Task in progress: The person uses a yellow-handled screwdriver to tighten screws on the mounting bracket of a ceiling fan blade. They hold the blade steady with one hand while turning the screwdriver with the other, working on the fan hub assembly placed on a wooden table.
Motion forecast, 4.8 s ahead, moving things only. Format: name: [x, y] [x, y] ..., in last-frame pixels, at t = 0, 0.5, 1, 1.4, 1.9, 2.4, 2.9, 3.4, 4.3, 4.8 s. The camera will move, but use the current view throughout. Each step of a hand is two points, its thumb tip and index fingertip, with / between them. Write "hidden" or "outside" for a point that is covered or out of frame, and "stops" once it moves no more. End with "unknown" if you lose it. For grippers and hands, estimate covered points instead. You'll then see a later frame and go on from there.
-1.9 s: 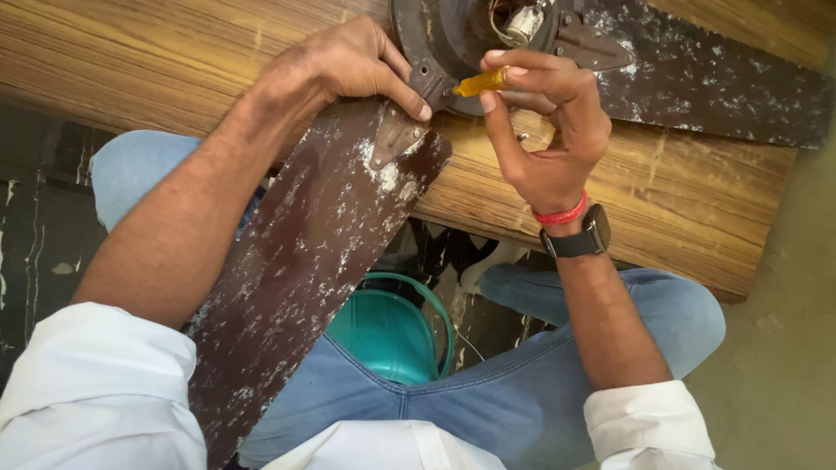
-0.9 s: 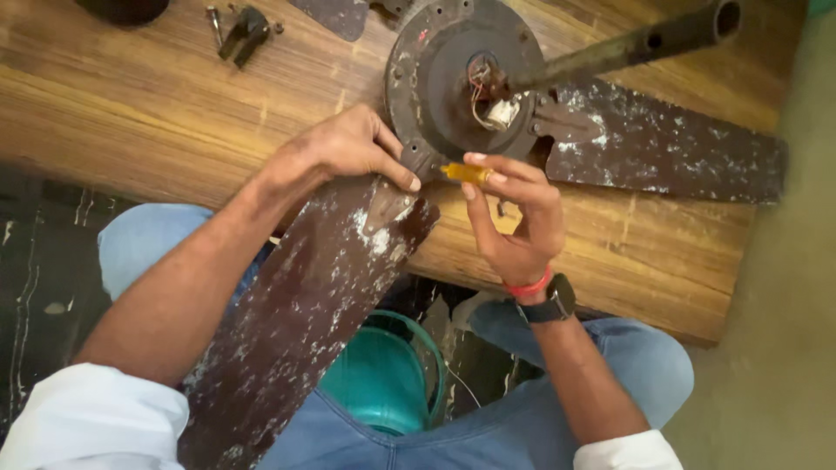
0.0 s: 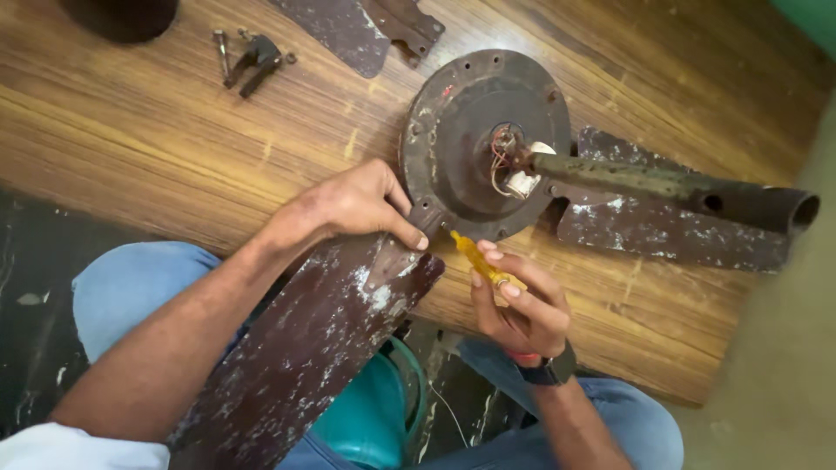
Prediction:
left hand: [424, 246]/[420, 235] [414, 251]/[400, 241] [415, 249]/[405, 239] [411, 248]/[402, 238] [405, 242]/[394, 230] [416, 236]/[408, 221] [423, 237]/[413, 224] [419, 231]/[417, 214] [418, 229]/[409, 214] [418, 228]/[405, 215]
right hand: [475, 273]/[513, 286] [476, 275]/[512, 287] [475, 263]/[508, 269] [472, 264]/[507, 264] [475, 261]/[506, 259] [479, 258]/[510, 255] [477, 253]/[502, 249] [482, 247]/[503, 242] [480, 250]/[500, 248] [483, 254]/[499, 247]

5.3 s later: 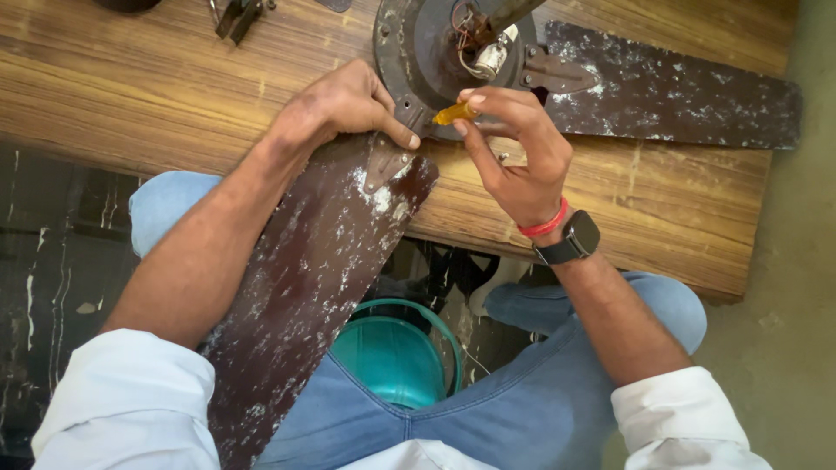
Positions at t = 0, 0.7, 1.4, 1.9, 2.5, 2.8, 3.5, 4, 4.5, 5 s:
right hand: [461, 122]/[477, 97] [458, 125]/[470, 107] [456, 132]/[470, 111] [457, 128]/[473, 114] [459, 125]/[472, 106] [464, 122]/[471, 103] [466, 118]/[476, 111] stops

